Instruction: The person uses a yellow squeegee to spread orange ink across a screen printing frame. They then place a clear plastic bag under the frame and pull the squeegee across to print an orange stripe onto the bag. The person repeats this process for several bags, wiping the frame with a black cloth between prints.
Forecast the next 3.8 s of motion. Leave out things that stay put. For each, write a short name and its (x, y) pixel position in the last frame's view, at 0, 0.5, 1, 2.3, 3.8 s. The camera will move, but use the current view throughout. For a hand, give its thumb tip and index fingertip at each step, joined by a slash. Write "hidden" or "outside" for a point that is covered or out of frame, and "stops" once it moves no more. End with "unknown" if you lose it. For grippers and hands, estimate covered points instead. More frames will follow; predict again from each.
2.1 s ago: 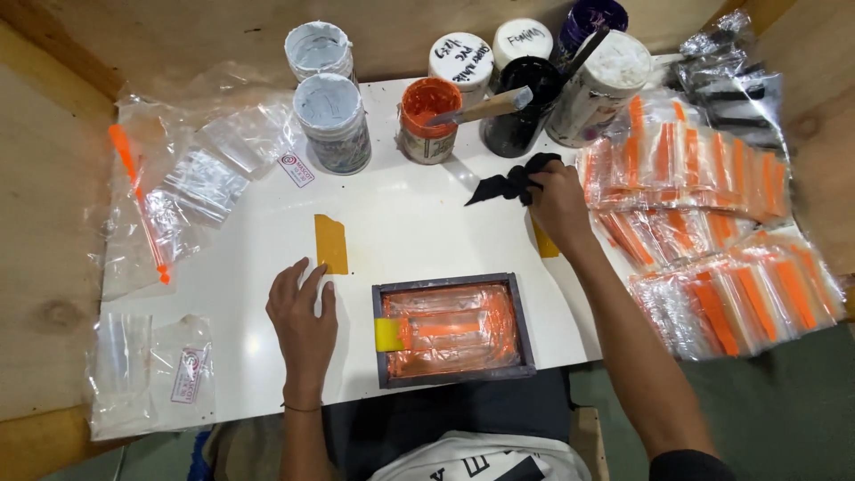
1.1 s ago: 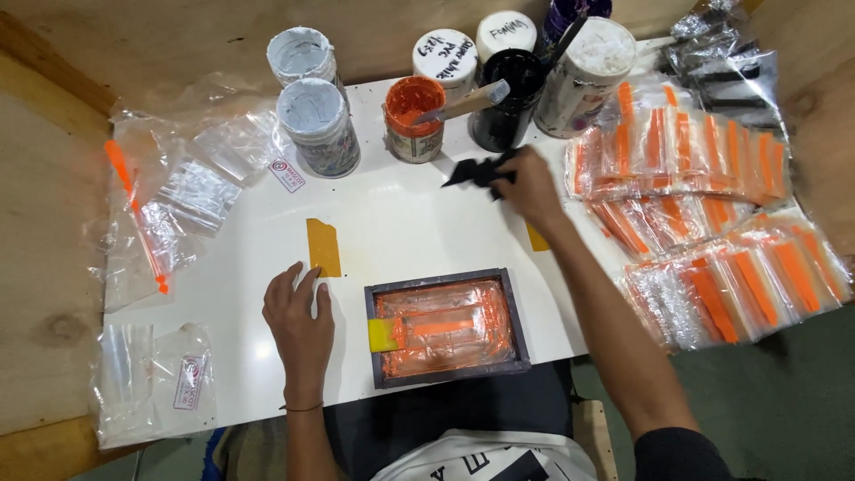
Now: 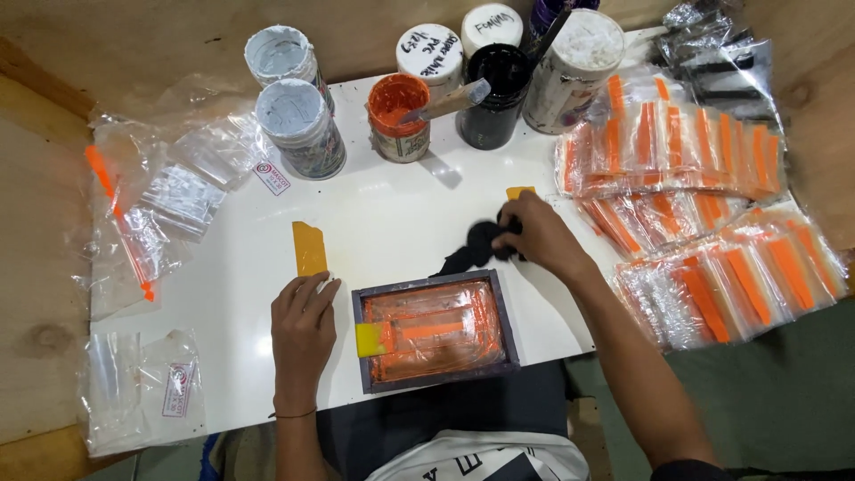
black cloth: (481, 244) (351, 230) (456, 196) (318, 237) (252, 346)
left hand: (324, 301)/(334, 281) (326, 298)/(333, 283) (323, 301)/(332, 287) (272, 304)/(272, 287) (248, 306)/(245, 282)
right hand: (496, 246)/(505, 231) (356, 238)/(347, 226) (477, 184)/(450, 166) (331, 224)/(306, 211) (198, 235)/(194, 225)

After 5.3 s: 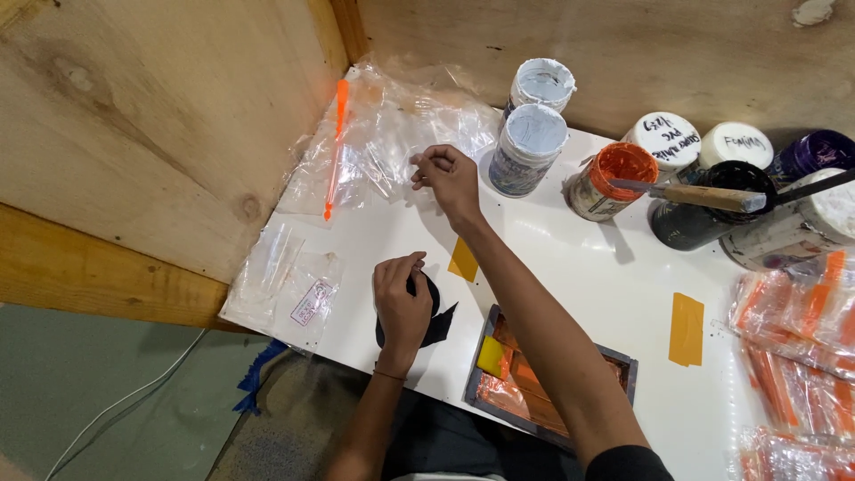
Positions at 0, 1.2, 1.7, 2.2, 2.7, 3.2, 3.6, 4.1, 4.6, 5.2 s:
clear plastic bag: (394, 167) (404, 216) (420, 243) (448, 252) (506, 264) (563, 280) (603, 294) (629, 295) (637, 288) (647, 298)
left hand: (413, 272)/(425, 256) (373, 264)/(337, 256) (391, 258)/(307, 267) (421, 256)/(391, 231) (418, 257)/(385, 234) (463, 282)/(465, 274) (473, 272)/(474, 260) (488, 254)/(493, 246) (498, 272)/(503, 255) (498, 280)/(504, 262)
right hand: (416, 157)/(421, 156) (471, 153)/(463, 157) (482, 169)/(478, 208) (508, 200)/(523, 232) (577, 226)/(586, 252) (603, 244)/(602, 272) (643, 296)/(649, 263) (677, 313)/(692, 278) (661, 324)/(671, 301) (665, 335)/(670, 305)

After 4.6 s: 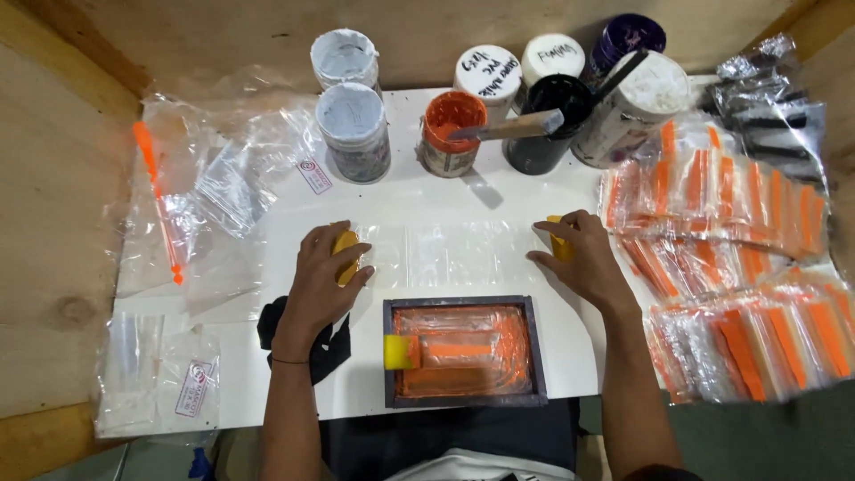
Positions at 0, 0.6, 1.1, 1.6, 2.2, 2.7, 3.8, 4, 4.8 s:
screen printing frame: (462, 350) (462, 350) (462, 350) (462, 350) (462, 350) (462, 350) (440, 317) (425, 269) (386, 258)
yellow squeegee: (399, 351) (399, 351) (399, 351) (399, 351) (399, 351) (399, 351) (385, 283) (390, 215) (376, 205)
left hand: (370, 268)/(369, 248) (374, 274)/(374, 254) (367, 271)/(370, 250) (366, 270)/(366, 240) (367, 266)/(366, 237) (363, 262)/(367, 241) (336, 241)/(340, 228) (316, 236)/(322, 225) (338, 243)/(334, 230)
right hand: (537, 252)/(539, 226) (545, 259)/(541, 230) (546, 259)/(541, 230) (550, 257)/(545, 229) (553, 246)/(552, 221) (485, 290)/(471, 269) (463, 277)/(456, 263) (460, 251)/(462, 242) (422, 262)/(435, 250)

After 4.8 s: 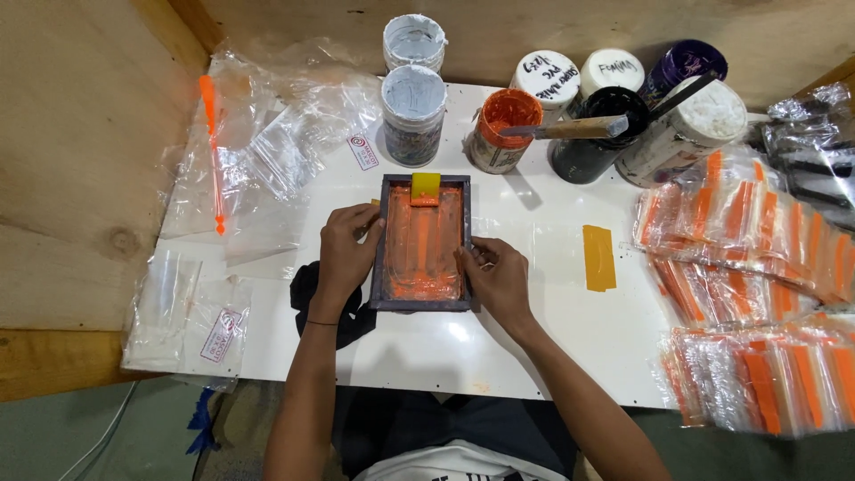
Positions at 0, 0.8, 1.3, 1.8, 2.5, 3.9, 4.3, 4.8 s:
yellow squeegee: (425, 188) (425, 188) (425, 188) (425, 188) (421, 208) (417, 206) (420, 251) (423, 233)
right hand: (459, 251)/(472, 242) (458, 250)/(471, 239) (455, 256)/(472, 238) (448, 200)/(441, 188) (432, 211)/(426, 203) (429, 209)/(422, 204) (429, 261)/(422, 259) (440, 235)/(432, 233)

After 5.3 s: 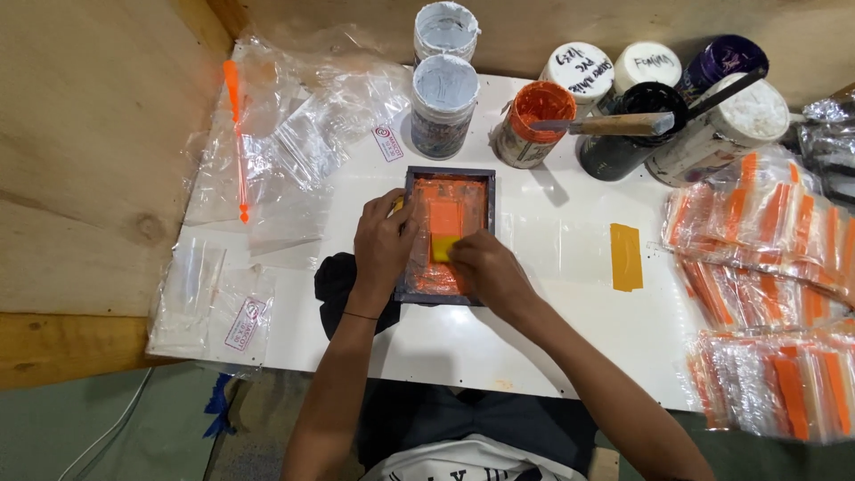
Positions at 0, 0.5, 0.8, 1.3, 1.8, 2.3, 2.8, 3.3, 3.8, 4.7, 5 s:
yellow squeegee: (445, 249) (452, 203) (455, 189) (456, 215) (454, 284) (434, 179) (427, 231) (431, 282) (441, 191) (457, 211) (443, 216)
right hand: (453, 266)/(448, 261) (467, 216)/(462, 206) (470, 195)/(459, 188) (465, 227)/(462, 216) (472, 287)/(460, 285) (440, 183)/(435, 183) (438, 240)/(430, 237) (443, 285)/(432, 284) (447, 193)/(438, 188) (465, 216)/(455, 208) (448, 221)/(445, 211)

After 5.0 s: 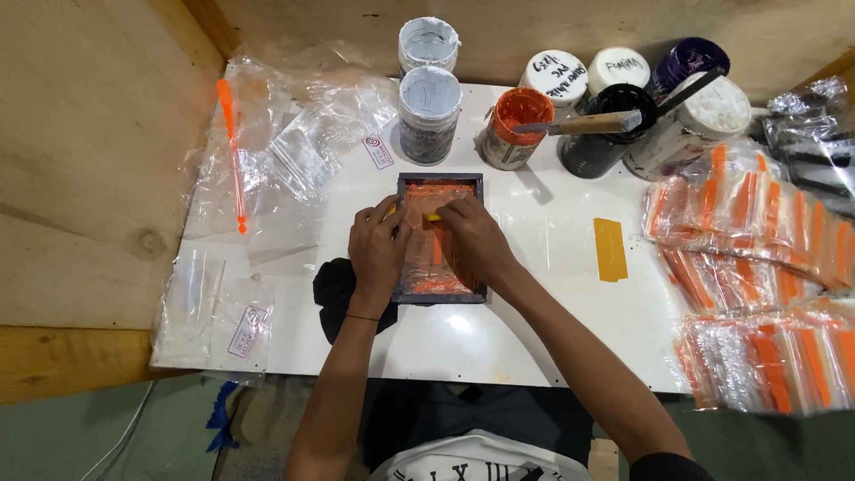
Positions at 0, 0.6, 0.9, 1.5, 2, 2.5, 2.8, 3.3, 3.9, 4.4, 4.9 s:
yellow squeegee: (434, 218) (435, 219) (438, 210) (437, 212) (439, 208) (436, 219) (439, 193) (435, 198) (436, 247) (441, 251) (445, 189)
right hand: (439, 222)/(436, 214) (443, 224)/(439, 219) (448, 214)/(441, 209) (449, 213)/(440, 212) (455, 214)/(443, 206) (440, 222)/(436, 219) (448, 198)/(442, 191) (447, 204)/(440, 201) (444, 254)/(438, 250) (457, 256)/(444, 243) (459, 187)/(446, 180)

